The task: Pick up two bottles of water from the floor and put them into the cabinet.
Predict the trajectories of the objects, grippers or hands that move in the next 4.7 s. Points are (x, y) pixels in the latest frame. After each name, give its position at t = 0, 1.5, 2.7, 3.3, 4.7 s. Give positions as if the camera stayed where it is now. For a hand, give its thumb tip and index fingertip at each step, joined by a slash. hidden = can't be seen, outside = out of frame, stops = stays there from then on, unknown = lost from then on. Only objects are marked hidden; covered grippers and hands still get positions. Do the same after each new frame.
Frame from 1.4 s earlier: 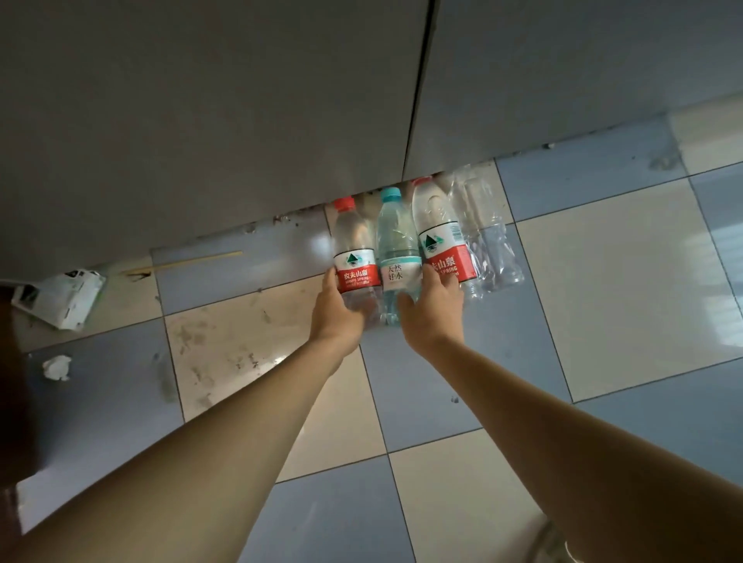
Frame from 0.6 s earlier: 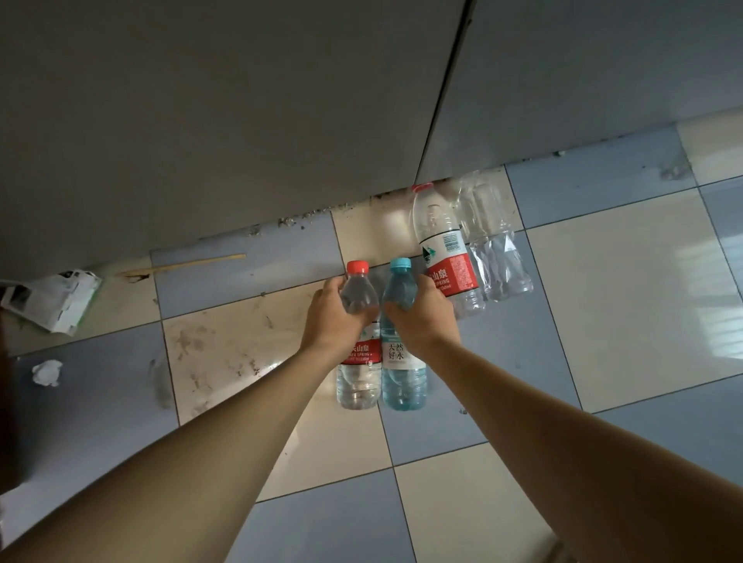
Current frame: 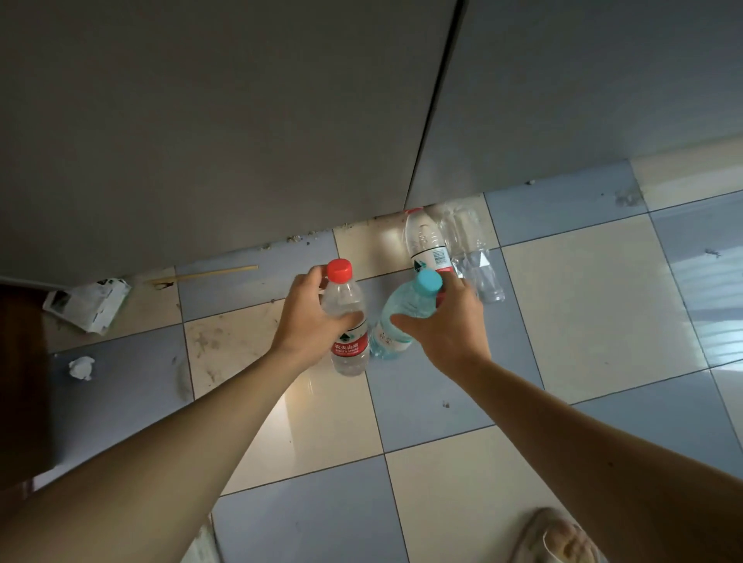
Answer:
small red-capped water bottle: (345, 319) (328, 306) hidden hidden hidden
left hand: (364, 310)/(341, 275) (358, 320)/(325, 294) unknown
right hand: (392, 316)/(420, 281) (376, 326)/(403, 290) unknown

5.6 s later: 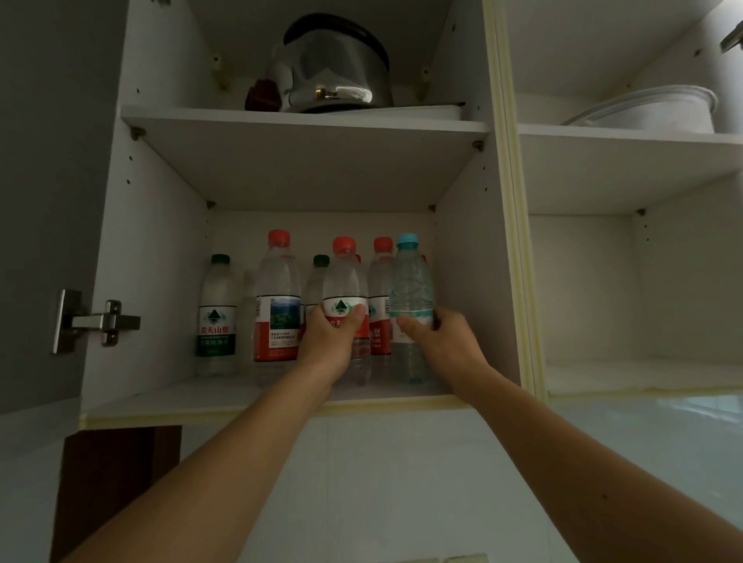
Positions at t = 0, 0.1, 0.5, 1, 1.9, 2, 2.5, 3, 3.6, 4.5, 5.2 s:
left hand: (357, 301)/(340, 301) (358, 301)/(340, 303) (350, 333)/(336, 320) outside unknown
right hand: (400, 315)/(409, 315) (399, 316)/(410, 316) (439, 355)/(448, 323) outside unknown

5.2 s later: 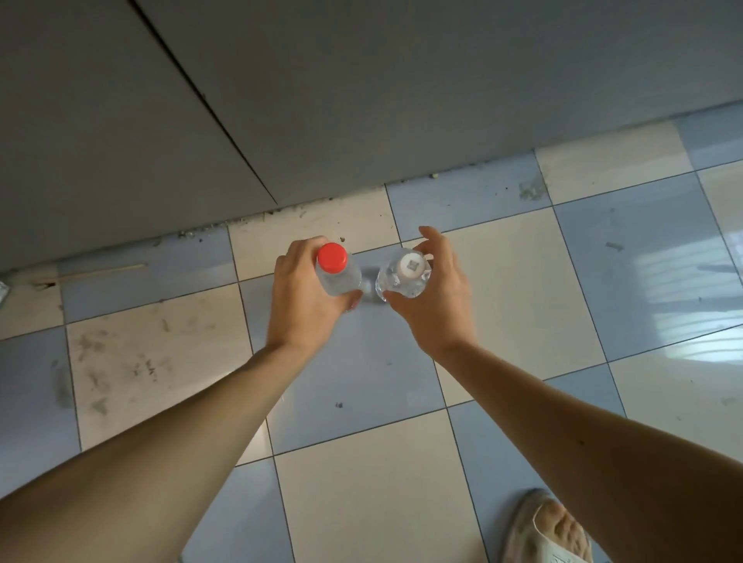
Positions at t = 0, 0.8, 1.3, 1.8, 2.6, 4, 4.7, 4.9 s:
tall red-capped bottle with red and white label: (338, 273) (333, 288) (303, 281) hidden hidden hidden hidden hidden
clear unlabeled bottle with white cap: (402, 277) (397, 279) (425, 271) hidden hidden hidden hidden hidden
left hand: (361, 294)/(336, 252) (362, 304)/(333, 271) (355, 317)/(302, 264) unknown
right hand: (384, 291)/(420, 233) (377, 305)/(397, 265) (388, 318)/(416, 260) unknown

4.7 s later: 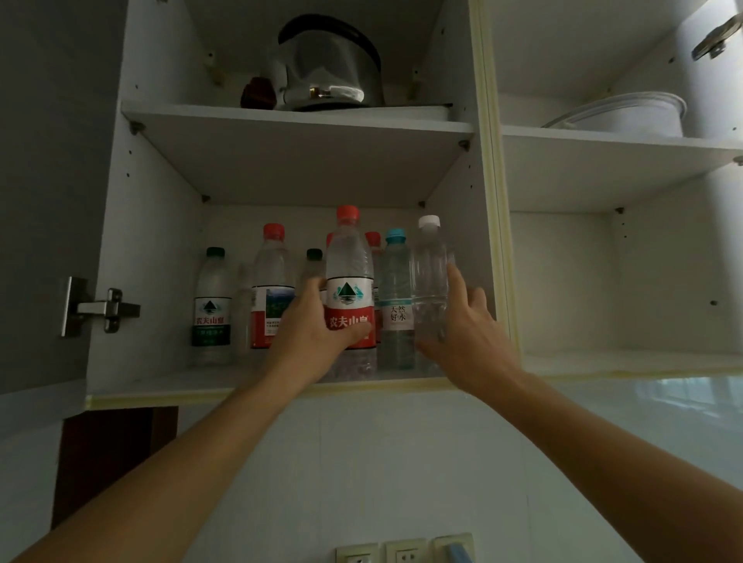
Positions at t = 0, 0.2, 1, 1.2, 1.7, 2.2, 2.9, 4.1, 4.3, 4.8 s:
tall red-capped bottle with red and white label: (349, 296) (368, 296) (374, 297) (374, 296) (345, 296) (273, 299) (246, 305) (234, 306) stops
red-capped bottle with landscape picture label: (273, 298) (273, 298) (273, 298) (271, 298) (245, 299) (212, 299) (201, 303) (189, 305) stops
left hand: (370, 325)/(333, 279) (391, 324)/(354, 284) (293, 300)/(247, 265) (306, 324)/(249, 266) (272, 330)/(236, 268) (242, 327)/(214, 284) (218, 332)/(189, 298) (192, 337)/(182, 276) stops
right hand: (411, 338)/(449, 257) (430, 338)/(452, 270) (361, 323)/(389, 279) (352, 328)/(396, 278) (326, 331)/(363, 278) (261, 331)/(281, 301) (236, 334)/(261, 304) (229, 335)/(246, 308) (230, 336)/(241, 311) (226, 332)/(247, 305)

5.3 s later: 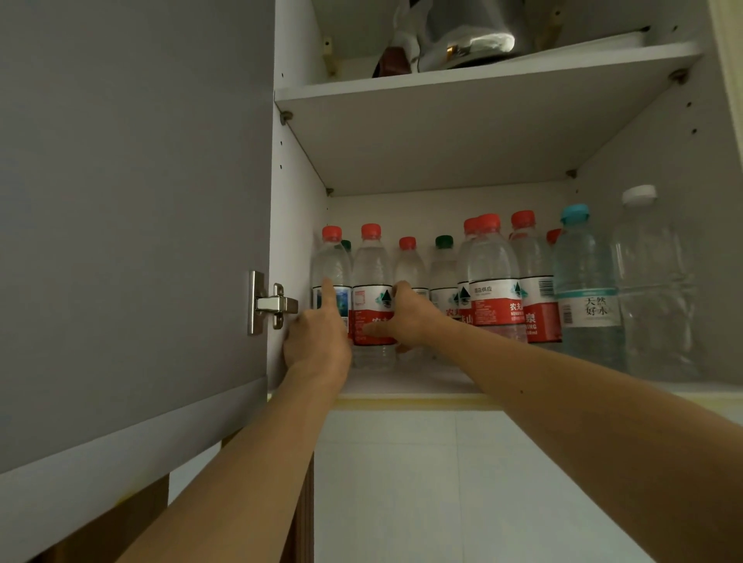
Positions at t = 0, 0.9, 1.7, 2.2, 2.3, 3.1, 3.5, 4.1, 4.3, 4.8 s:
small red-capped water bottle: (495, 296) (504, 299) (447, 298) (440, 299) (440, 299) (418, 299) (415, 292) stops
blue-tinted water bottle with blue cap: (586, 296) (586, 296) (586, 296) (586, 296) (586, 296) (586, 296) (586, 290) (617, 290) stops
clear unlabeled bottle with white cap: (655, 287) (655, 287) (628, 275) (547, 289) (534, 289) (456, 298) stops
left hand: (344, 334)/(324, 275) (518, 284)/(488, 255) (476, 304)/(440, 268) (466, 311)/(414, 241) (467, 313)/(416, 230) (428, 301)/(416, 251) (484, 325)/(451, 241) (480, 340)/(462, 249) stops
right hand: (366, 328)/(387, 300) (549, 307)/(549, 274) (607, 305)/(684, 269) (537, 303)/(547, 281) (527, 309)/(531, 289) (448, 323)/(453, 310) (555, 294)/(604, 227) (593, 324)/(628, 261) (586, 331)/(636, 254) (615, 341)/(607, 254)

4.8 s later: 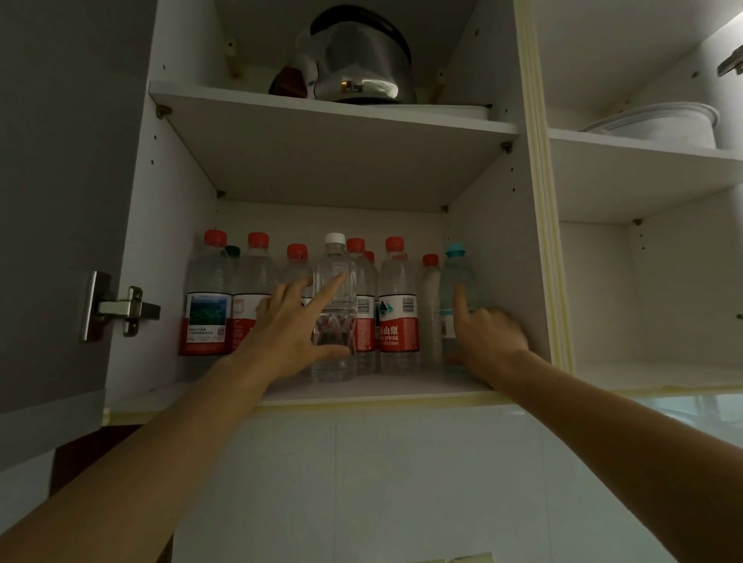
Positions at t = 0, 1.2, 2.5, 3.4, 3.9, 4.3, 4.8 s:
red-capped bottle with red barcode label: (397, 306) (413, 305) (424, 306) stops
red-capped bottle with red barcode label: (362, 306) (362, 306) (361, 305) (389, 305) stops
left hand: (349, 349)/(337, 266) (350, 348)/(336, 265) (346, 349)/(338, 267) (346, 360)/(337, 269) (347, 357)/(344, 272) (350, 353)/(346, 274) (333, 336)/(320, 285)
right hand: (460, 351)/(458, 279) (407, 327)/(416, 258) (359, 274)/(370, 258) (384, 296)/(403, 251) (386, 360)/(401, 278) (383, 360)/(399, 280) (397, 353)/(410, 295)

